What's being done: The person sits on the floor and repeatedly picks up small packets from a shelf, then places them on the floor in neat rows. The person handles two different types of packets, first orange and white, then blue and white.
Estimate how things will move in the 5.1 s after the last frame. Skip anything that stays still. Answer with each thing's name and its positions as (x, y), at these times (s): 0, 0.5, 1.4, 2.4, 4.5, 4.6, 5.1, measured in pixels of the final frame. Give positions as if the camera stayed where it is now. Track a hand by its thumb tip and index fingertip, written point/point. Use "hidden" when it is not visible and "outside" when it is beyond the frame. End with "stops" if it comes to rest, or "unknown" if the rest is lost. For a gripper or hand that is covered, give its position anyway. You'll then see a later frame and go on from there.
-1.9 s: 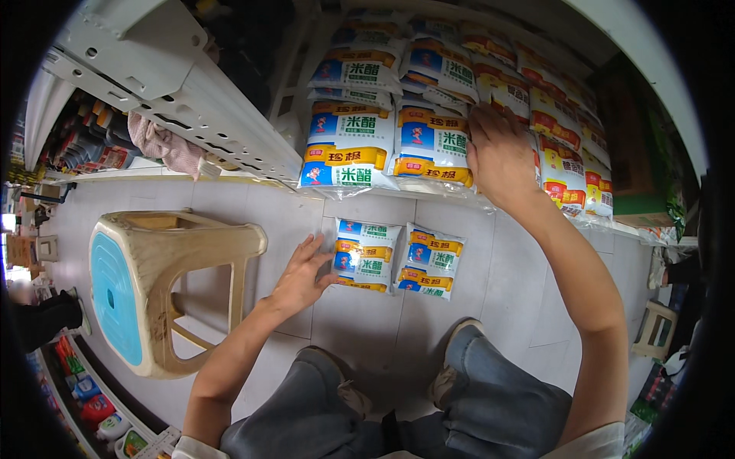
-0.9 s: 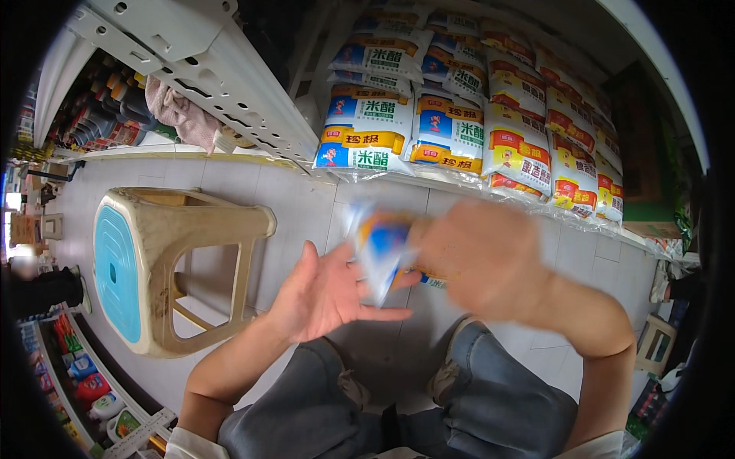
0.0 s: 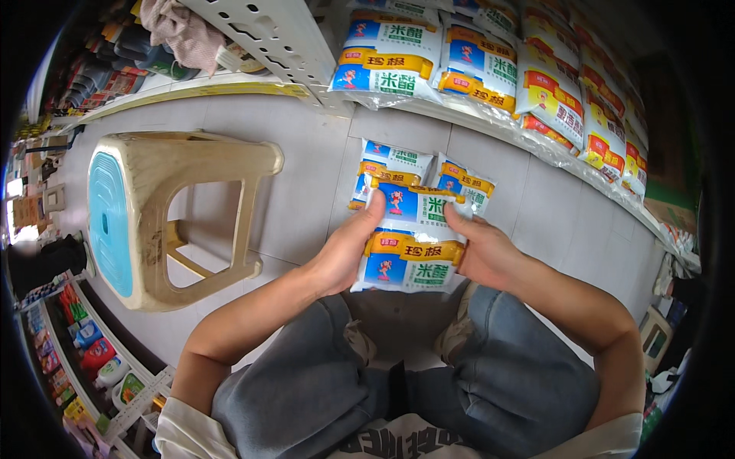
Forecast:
blue and white vinegar packet: (413, 238) (436, 260) (438, 252) stops
blue and white vinegar packet: outside outside outside (410, 229) (377, 240) stops
blue and white vinegar packet: (388, 55) (388, 55) (388, 55) (388, 55) (379, 47) (380, 48) (355, 214)
left hand: (380, 196)/(408, 205) (424, 274)/(419, 256) (416, 272)/(412, 253) (382, 208)/(408, 207) (357, 218)/(352, 204) (357, 217)/(353, 204) (312, 166)/(393, 174)
right hand: (447, 205)/(426, 212) (453, 244)/(442, 252) (436, 26)/(435, 6) (442, 286)/(436, 268) (409, 74)/(403, 64) (407, 69)/(403, 60) (406, 245)/(404, 236)

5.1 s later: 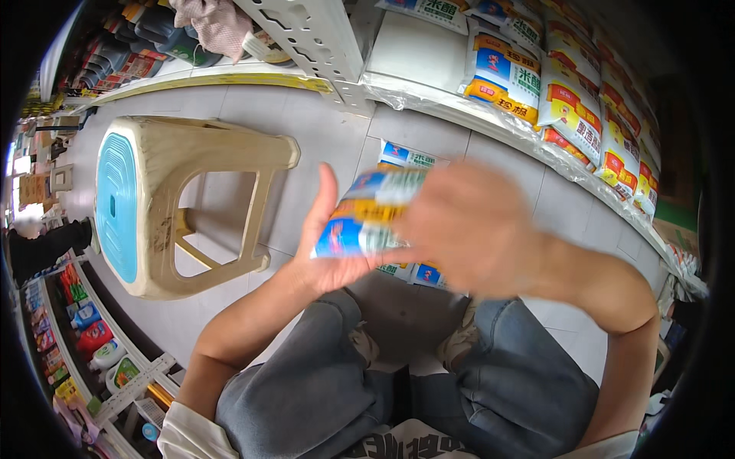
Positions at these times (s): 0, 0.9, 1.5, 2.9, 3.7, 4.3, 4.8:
blue and white vinegar packet: (373, 213) (427, 233) (428, 220) stops
blue and white vinegar packet: (505, 77) (505, 77) (505, 77) (414, 214) (382, 275) (347, 209) (348, 207)
blue and white vinegar packet: (427, 8) (427, 8) (427, 8) (427, 8) (427, 8) (427, 8) outside
left hand: (333, 162)/(413, 177) (418, 240)/(418, 219) (398, 232)/(391, 204) (384, 203)/(417, 203) (384, 254)/(390, 251) (330, 187)/(329, 193) (330, 195)/(317, 188)
right hand: (425, 248)/(424, 239) (442, 215)/(432, 213) (453, 223)/(456, 225) (417, 292)/(423, 284) (429, 279)/(426, 260) (429, 146)/(430, 149) (452, 15)/(448, 7)

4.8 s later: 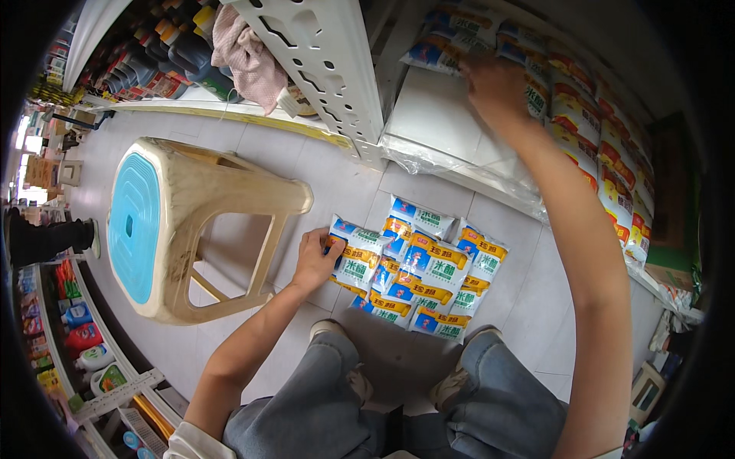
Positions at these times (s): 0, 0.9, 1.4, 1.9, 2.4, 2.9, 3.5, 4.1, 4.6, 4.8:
blue and white vinegar packet: (442, 52) (399, 302) (394, 336) (353, 305) (358, 307) (359, 316) stops
blue and white vinegar packet: (525, 80) (525, 80) (525, 80) (525, 80) (525, 80) (521, 76) (411, 242) (402, 301) (405, 281) (414, 322)
left hand: (340, 241)/(327, 233) (390, 257)/(409, 258) (403, 307)/(409, 305) (354, 280)/(359, 278) (340, 279)/(330, 279) (350, 267)/(340, 253) (363, 256)/(422, 253) (344, 244)/(411, 249) (401, 274)/(405, 264) (411, 334)/(413, 323)
right hand: (469, 76)/(466, 67) (438, 328)/(452, 315) (425, 318)/(424, 322) (430, 283)/(429, 288) (463, 220)/(464, 224) (504, 89)/(504, 79) (449, 261)/(451, 251) (444, 246)/(428, 242) (439, 237)/(426, 251) (438, 303)/(431, 308)

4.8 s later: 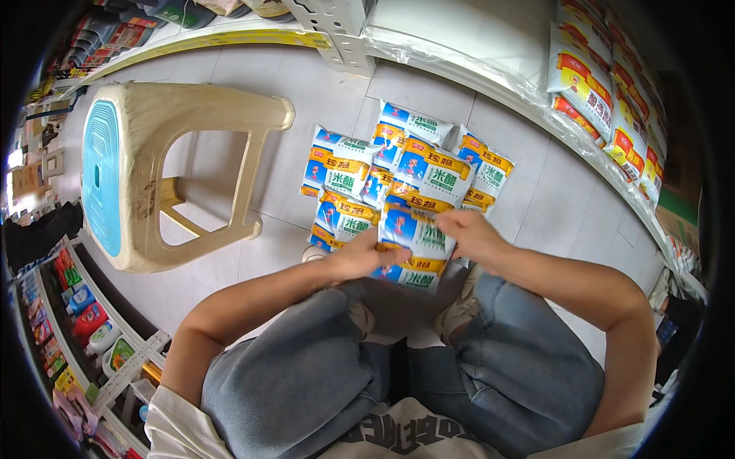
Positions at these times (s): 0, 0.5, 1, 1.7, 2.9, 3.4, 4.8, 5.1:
blue and white vinegar packet: (413, 241) (409, 245) (396, 269) stops
blue and white vinegar packet: hidden hidden hidden hidden (375, 212) (395, 217) (416, 232) (413, 219)
left hand: (410, 254)/(412, 242) (395, 260)/(382, 242) (397, 216)/(388, 206) (356, 203)/(352, 196) (328, 137)/(411, 152) (353, 148)/(420, 155) (398, 229)/(395, 223) (388, 216)/(382, 194)
right hand: (439, 220)/(431, 225) (429, 240)/(429, 241) outside outside (450, 163)/(449, 157) (446, 163)/(416, 182) (445, 201)/(433, 214) (443, 206)/(439, 210)

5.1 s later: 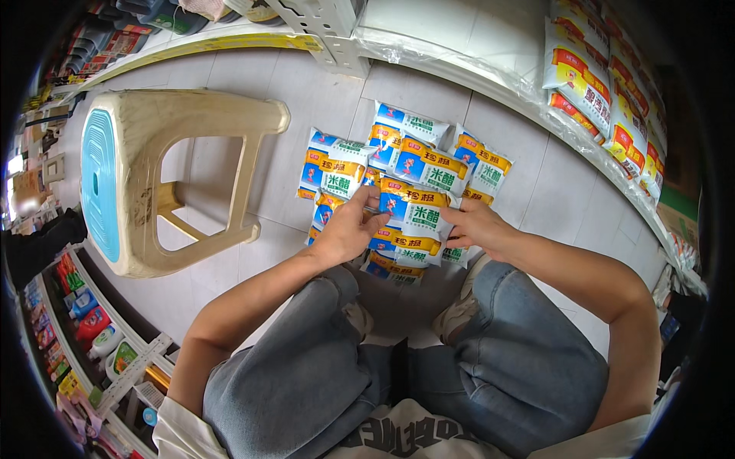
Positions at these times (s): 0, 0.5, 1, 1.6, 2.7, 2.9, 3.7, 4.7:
blue and white vinegar packet: outside outside outside outside outside outside (380, 224) (399, 205)
left hand: (385, 218)/(379, 195) (379, 216)/(374, 199) (377, 213)/(373, 204) (380, 217)/(371, 214) (347, 207)/(346, 202) (351, 201)/(351, 196) (308, 162)/(390, 164) (336, 152)/(398, 159)
right hand: (441, 207)/(437, 211) (449, 212)/(459, 223) (448, 212)/(457, 223) (449, 224)/(463, 234) outside outside (419, 177)/(417, 137) (456, 149)/(416, 163)

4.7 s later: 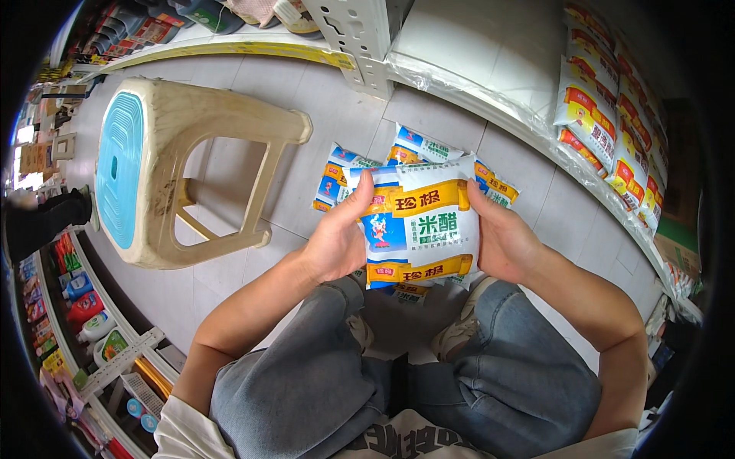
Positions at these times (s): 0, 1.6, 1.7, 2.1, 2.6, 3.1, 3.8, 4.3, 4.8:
blue and white vinegar packet: (419, 224) (418, 221) (418, 222) (418, 223) (418, 225) (413, 230) (409, 233) (403, 229) (423, 227)
left hand: (365, 169)/(418, 181) (365, 163)/(409, 183) (365, 164)/(409, 184) (370, 163)/(408, 179) (378, 168)/(413, 187) (390, 195)/(406, 199) (383, 202)/(401, 205) (377, 195)/(399, 200) (382, 188)/(403, 193)
right hand: (473, 176)/(433, 186) (470, 179)/(434, 188) (469, 180)/(434, 189) (465, 185)/(432, 194) (462, 190)/(435, 196) (442, 212)/(427, 222) (575, 442)/(607, 409) (481, 249)/(506, 228) (442, 188)/(432, 195)

